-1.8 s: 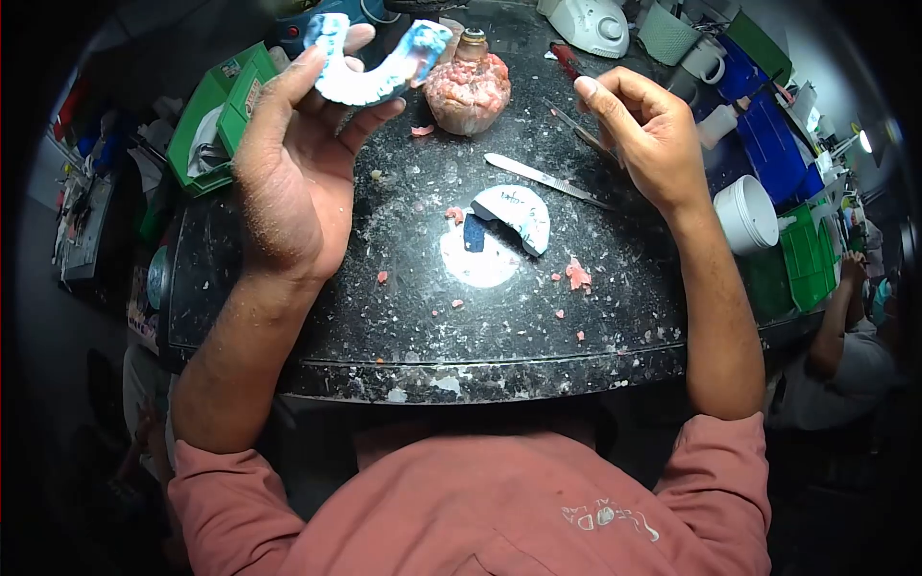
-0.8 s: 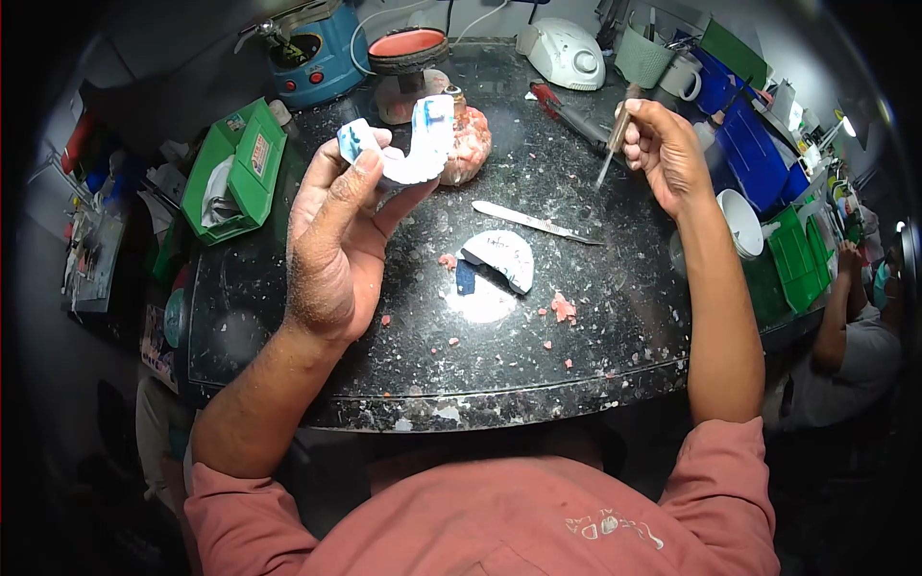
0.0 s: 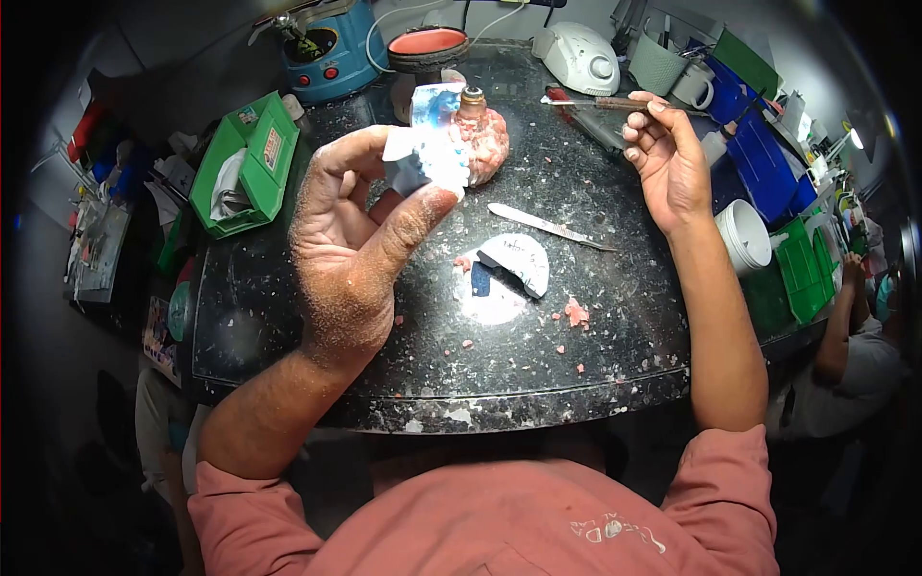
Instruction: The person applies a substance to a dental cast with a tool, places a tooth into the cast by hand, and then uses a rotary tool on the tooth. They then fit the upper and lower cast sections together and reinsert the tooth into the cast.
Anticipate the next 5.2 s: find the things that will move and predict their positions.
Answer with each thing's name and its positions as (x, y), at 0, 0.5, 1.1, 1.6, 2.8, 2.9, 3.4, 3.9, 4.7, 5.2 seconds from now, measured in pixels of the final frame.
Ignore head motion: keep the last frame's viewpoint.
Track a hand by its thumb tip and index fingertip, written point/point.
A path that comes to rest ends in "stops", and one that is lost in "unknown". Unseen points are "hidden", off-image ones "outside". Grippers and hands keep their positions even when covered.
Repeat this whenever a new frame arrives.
blue horseshoe-shaped lower dental cast: (428, 144) (390, 142) (394, 154) (399, 150) (401, 146) (403, 146) hidden hidden (406, 147) (404, 146)
wooden-handled wax knife: (617, 104) (555, 18) (570, 63) (570, 60) (557, 68) (558, 66) (559, 62) (523, 84) stops
left hand: (443, 213)/(399, 138) (360, 140)/(381, 119) (361, 145)/(384, 125) (361, 146)/(386, 124) (372, 145)/(389, 122) (373, 145)/(389, 122) unknown
right hand: (662, 107)/(636, 98) (555, 18)/(538, 10) (588, 61)/(572, 50) (582, 61)/(564, 51) (593, 62)/(570, 59) (593, 61)/(571, 57) (593, 56)/(571, 49) (537, 78)/(515, 72) (527, 91)/(512, 78) (530, 86)/(519, 73)

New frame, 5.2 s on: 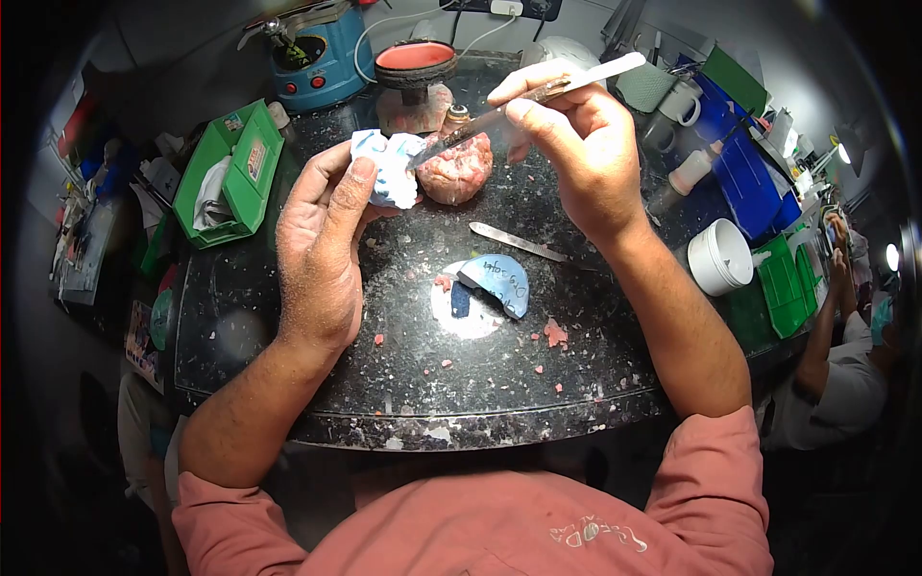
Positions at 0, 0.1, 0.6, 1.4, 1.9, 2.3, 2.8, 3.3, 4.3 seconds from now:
blue horseshoe-shaped lower dental cast: (388, 167) (386, 166) (383, 174) (379, 221) (378, 210) (397, 221) stops
wooden-handled wax knife: (516, 107) (522, 98) (568, 43) (526, 57) (546, 76) (545, 79) (494, 115) (503, 118) (499, 134)
left hand: (358, 168)/(376, 143) (356, 167)/(376, 141) (320, 159)/(354, 152) (344, 170)/(401, 179) (353, 169)/(420, 194) (374, 179)/(426, 193) (445, 247)/(410, 181) stops
right hand: (517, 110)/(506, 95) (530, 98)/(518, 87) (602, 42)/(576, 35) (561, 54)/(536, 55) (584, 66)/(562, 64) (584, 67)/(561, 66) (538, 90)/(505, 88) (533, 106)/(502, 97) (514, 125)/(493, 113)

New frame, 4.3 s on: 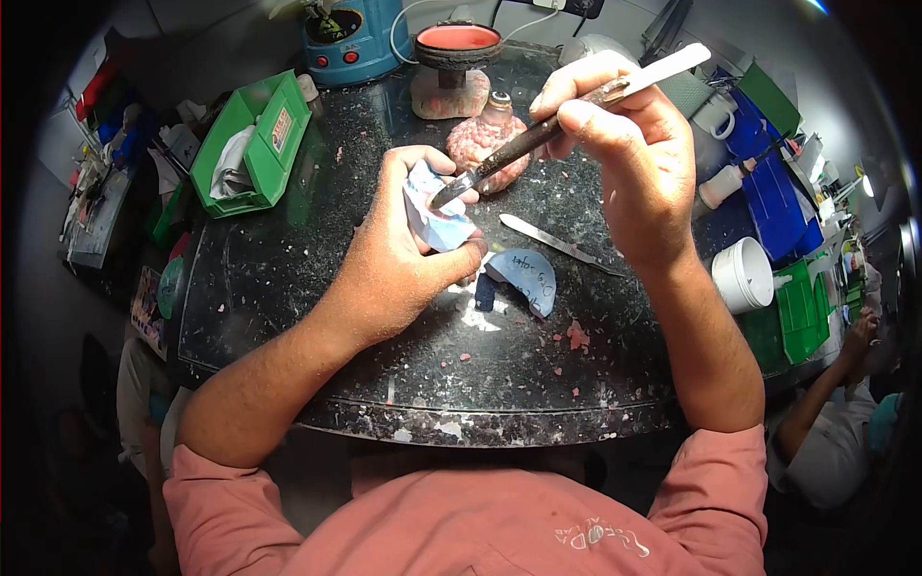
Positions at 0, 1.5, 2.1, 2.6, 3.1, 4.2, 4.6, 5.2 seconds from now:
blue horseshoe-shaped lower dental cast: (436, 209) (429, 162) (446, 180) (466, 190) (563, 186) (584, 171) (542, 218) (529, 217)
blue upper dental cast with handwriting: (523, 278) (523, 278) (523, 278) (523, 278) (523, 278) (493, 177) (499, 204) (497, 208)
wooden-handled wax knife: (555, 125) (585, 180) hidden hidden hidden hidden (579, 154) (579, 154)
wax-covered spirit lamp: (488, 150) (488, 150) (482, 131) (470, 126) stops
left hand: (478, 245)/(451, 171) (449, 262)/(467, 116) (468, 270)/(495, 140) (459, 278)/(512, 170) (503, 289)/(503, 168) (437, 174)/(485, 155) (507, 278)/(477, 134) (509, 275)/(478, 142)
right hand: (572, 118)/(549, 103) (564, 174)/(579, 140) (502, 172)/(504, 121) (498, 150)/(518, 112) (602, 160)/(532, 175) (596, 233)/(598, 122) (523, 311)/(589, 168) (531, 294)/(563, 175)

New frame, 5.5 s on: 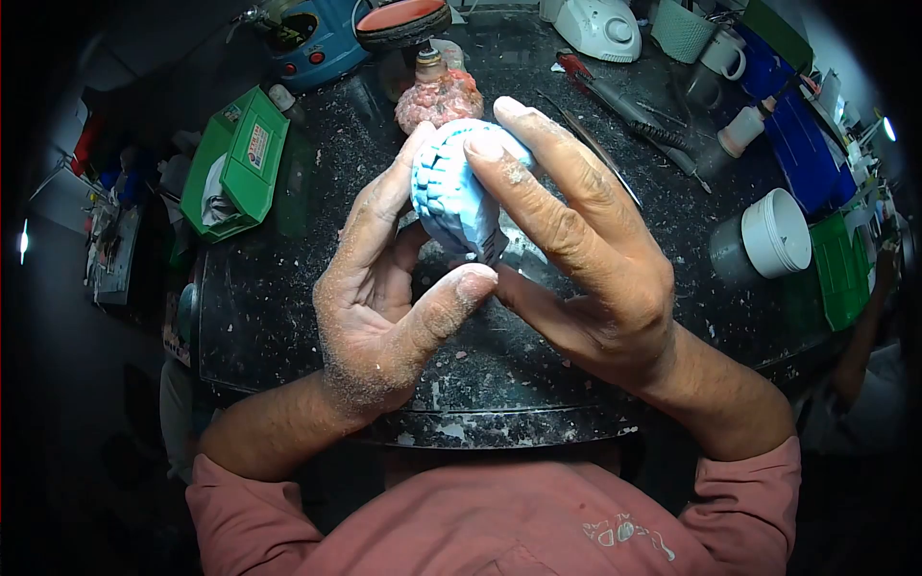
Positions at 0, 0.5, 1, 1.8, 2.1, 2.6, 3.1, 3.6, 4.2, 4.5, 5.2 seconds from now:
blue horseshoe-shaped lower dental cast: (474, 197) (487, 233) (509, 293) (513, 297) (504, 304) (443, 354) (436, 359) (436, 333) (471, 242) (480, 242) (446, 253)
blue upper dental cast with handwriting: (435, 184) (452, 190) (473, 235) (481, 236) (471, 257) (454, 276) (451, 289) (451, 263) (438, 196) (445, 192) (435, 209)
left hand: (475, 281)/(417, 143) (462, 284)/(412, 155) (476, 369)/(429, 183) (465, 342)/(433, 189) (455, 302)/(436, 184) (346, 289)/(352, 155) (441, 311)/(420, 221) (465, 321)/(398, 165) (394, 281)/(400, 166) (411, 282)/(406, 165) (424, 263)/(392, 174)
right hand: (501, 270)/(486, 161) (503, 311)/(510, 120) (508, 328)/(523, 176) (502, 335)/(524, 180) (500, 316)/(501, 199) (509, 304)/(532, 225) (502, 311)/(530, 226) (505, 306)/(528, 190) (516, 287)/(529, 171) (521, 289)/(542, 167) (517, 254)/(527, 156)

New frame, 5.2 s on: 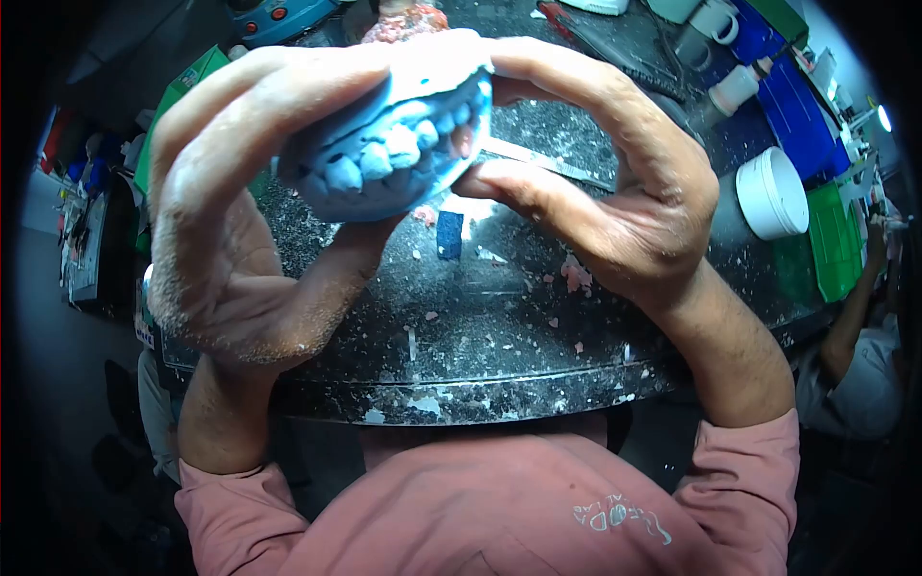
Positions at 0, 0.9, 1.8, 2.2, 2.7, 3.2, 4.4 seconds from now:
blue horseshoe-shaped lower dental cast: (403, 176) (397, 180) (463, 169) (467, 186) (431, 158) (426, 167) (432, 125)
blue upper dental cast with handwriting: (386, 112) (344, 119) (400, 102) (400, 118) (384, 111) (281, 87) (385, 190)
left hand: (378, 196)/(322, 53) (373, 191)/(353, 55) (404, 215)/(325, 37) (396, 235)/(328, 55) (376, 201)/(306, 43) (274, 150)/(283, 9) (338, 166)/(416, 104)
right hand: (496, 184)/(507, 57) (484, 191)/(500, 105) (495, 234)/(550, 46) (503, 262)/(551, 67) (502, 224)/(522, 49) (509, 172)/(476, 97) (537, 168)/(508, 70)

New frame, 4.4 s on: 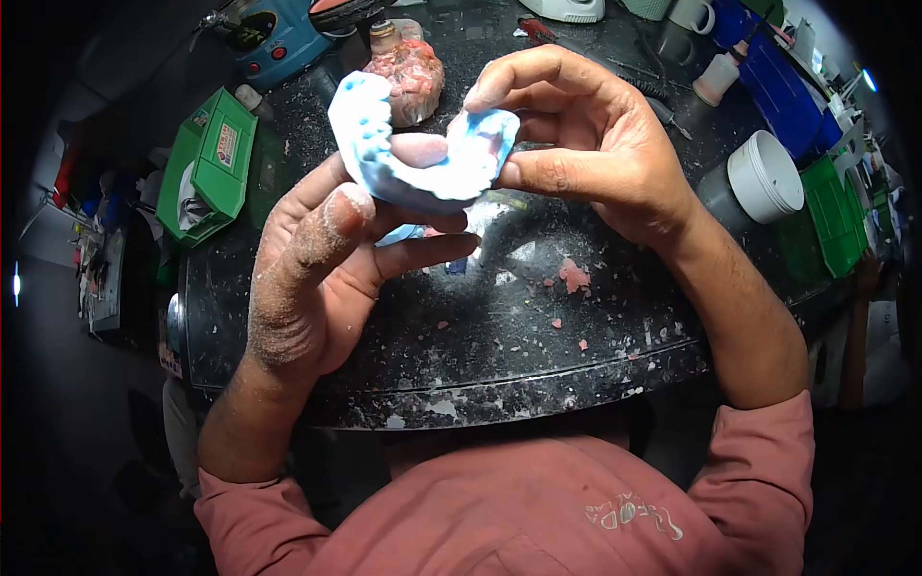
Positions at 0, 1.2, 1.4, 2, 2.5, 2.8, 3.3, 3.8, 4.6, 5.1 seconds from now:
blue horseshoe-shaped lower dental cast: (419, 154) (436, 195) (439, 192) (429, 177) (400, 143) (315, 92) (182, 67) (298, 109) (311, 108) (291, 102)
wooden-handled wax knife: (580, 107) (580, 107) (580, 107) (580, 107) (580, 107) (580, 107) outside outside outside outside
left hand: (343, 196)/(407, 136) (430, 265)/(411, 173) (431, 263)/(413, 170) (398, 238)/(403, 143) (341, 191)/(372, 126) (280, 132)/(304, 79) (156, 110)/(184, 63) (258, 125)/(294, 102) (272, 124)/(305, 103) (260, 119)/(296, 97)
right hand: (514, 181)/(479, 99) (541, 133)/(472, 77) (541, 130)/(476, 72) (535, 121)/(482, 62) (583, 32)/(548, 36) (586, 73)/(617, 85) outside outside outside outside

